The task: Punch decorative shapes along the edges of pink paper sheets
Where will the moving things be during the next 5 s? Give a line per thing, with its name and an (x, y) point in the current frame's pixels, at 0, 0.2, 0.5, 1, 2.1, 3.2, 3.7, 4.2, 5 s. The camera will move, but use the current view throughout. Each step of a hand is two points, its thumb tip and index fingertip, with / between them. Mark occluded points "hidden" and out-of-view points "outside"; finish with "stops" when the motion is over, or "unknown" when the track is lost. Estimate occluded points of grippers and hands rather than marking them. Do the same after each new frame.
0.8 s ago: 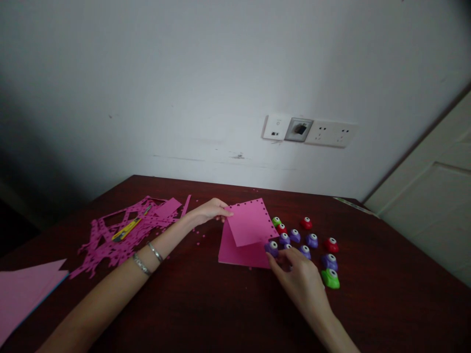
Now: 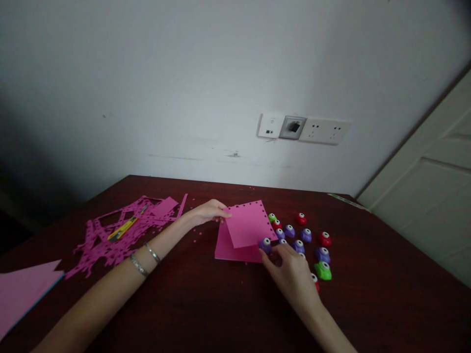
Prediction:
pink paper sheet with punched edges: (249, 225) (250, 225) (251, 228) (250, 231) (249, 236) stops
purple craft punch: (266, 245) (262, 246) (258, 249) (253, 251) (252, 253) (253, 256) (252, 255) (252, 254) (253, 258)
left hand: (232, 218)/(229, 219) (233, 219)/(230, 220) (234, 220)/(231, 222) (236, 222)/(231, 224) (235, 225)/(232, 227) (252, 237)/(244, 248) (259, 253)/(243, 261) (259, 251)/(241, 254) (242, 240)/(242, 235)
right hand: (264, 250)/(270, 259) (262, 252)/(268, 260) (258, 254)/(263, 260) (254, 257)/(260, 263) (249, 259)/(258, 262) (250, 247)/(266, 258) (249, 249)/(265, 255) unknown

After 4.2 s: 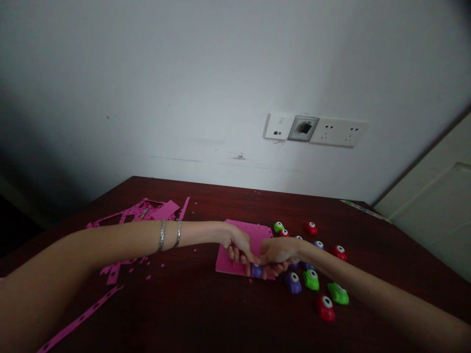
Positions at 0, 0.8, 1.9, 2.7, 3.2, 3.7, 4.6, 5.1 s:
pink paper sheet with punched edges: (252, 240) (253, 245) (256, 246) (256, 246) (254, 246) (254, 245) (256, 228) (250, 222)
purple craft punch: (257, 271) (257, 275) (287, 246) (299, 232) hidden hidden hidden hidden
left hand: (264, 268)/(244, 271) (246, 253)/(245, 246) (246, 258)/(244, 246) (246, 257)/(243, 244) (234, 231)/(229, 227) (236, 236)/(232, 228) (236, 219)/(237, 216) (227, 209)/(229, 208)

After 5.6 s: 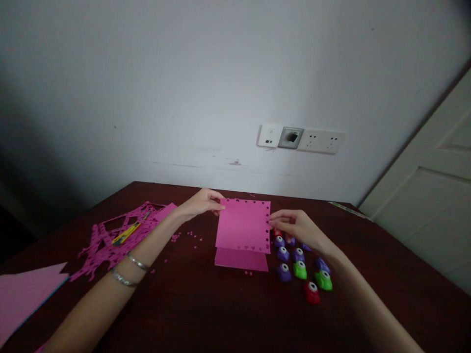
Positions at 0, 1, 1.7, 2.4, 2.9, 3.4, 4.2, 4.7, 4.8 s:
pink paper sheet with punched edges: (244, 226) (250, 216) (246, 211) stops
right hand: (270, 224)/(267, 223) (275, 217)/(273, 219) (270, 239)/(263, 236) (273, 245)/(264, 239) (269, 239)/(266, 240) (270, 229)/(269, 232) (268, 230)/(269, 233) (267, 227)/(269, 228) (268, 228)/(269, 229)

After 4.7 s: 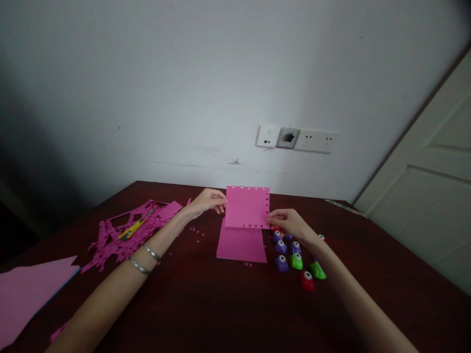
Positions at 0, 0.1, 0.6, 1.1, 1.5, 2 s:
pink paper sheet with punched edges: (247, 207) (247, 207) (245, 212) (241, 236) (238, 234) (238, 234)
bunch of colorful craft punches: (296, 252) (296, 252) (296, 252) (296, 252) (296, 252) (297, 242)
left hand: (228, 202)/(227, 204) (227, 203)/(226, 205) (225, 207)/(224, 208) (222, 227)/(218, 229) (277, 284)/(271, 228) (287, 256)/(279, 215)
right hand: (266, 220)/(267, 221) (266, 221)/(267, 222) (265, 228)/(266, 229) (292, 244)/(292, 232) (309, 287)/(333, 251) (300, 260)/(316, 224)

